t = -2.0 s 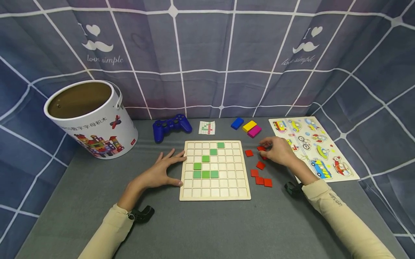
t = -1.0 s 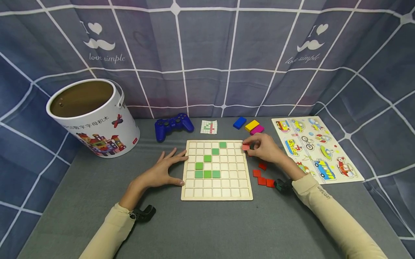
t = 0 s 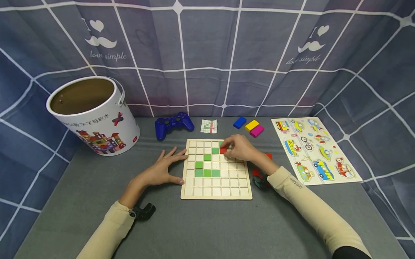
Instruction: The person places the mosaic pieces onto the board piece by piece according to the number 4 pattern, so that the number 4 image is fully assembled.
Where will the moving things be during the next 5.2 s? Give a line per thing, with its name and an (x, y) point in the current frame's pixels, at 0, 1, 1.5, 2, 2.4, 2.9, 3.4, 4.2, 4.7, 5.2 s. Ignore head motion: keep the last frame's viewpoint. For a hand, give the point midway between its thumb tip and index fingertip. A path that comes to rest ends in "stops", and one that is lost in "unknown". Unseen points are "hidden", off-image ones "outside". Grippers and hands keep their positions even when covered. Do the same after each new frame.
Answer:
red square mosaic tile: (269, 156) (268, 156) (268, 156) (266, 152) (251, 151) (234, 156) (224, 158) stops
right hand: (221, 152) (253, 151) (269, 156) (266, 153) (249, 152) (231, 157) (222, 159) (226, 157) (247, 154) (249, 153)

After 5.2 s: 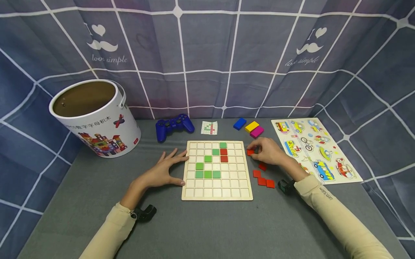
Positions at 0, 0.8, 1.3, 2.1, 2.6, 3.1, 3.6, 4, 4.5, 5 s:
red square mosaic tile: (250, 152) (234, 160) (225, 166) stops
red square mosaic tile: (263, 167) (263, 167) (263, 167) (263, 167) (263, 167) (262, 165) (239, 169) (226, 174) stops
right hand: (249, 154) (232, 161) (223, 167) (230, 165) (257, 164) (261, 167) (237, 171) (224, 175) (230, 174) (257, 175)

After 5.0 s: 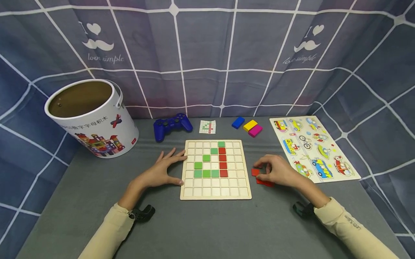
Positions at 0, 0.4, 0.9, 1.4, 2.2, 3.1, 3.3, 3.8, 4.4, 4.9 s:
red square mosaic tile: (255, 172) (254, 171) (234, 175) (224, 182) stops
red square mosaic tile: (260, 181) (260, 181) (260, 181) (260, 181) (260, 181) (247, 181) (236, 186) (225, 190) stops
right hand: (255, 173) (251, 173) (230, 179) (219, 185) (254, 178) (245, 184) (234, 189) (223, 194) (247, 183) (268, 183)

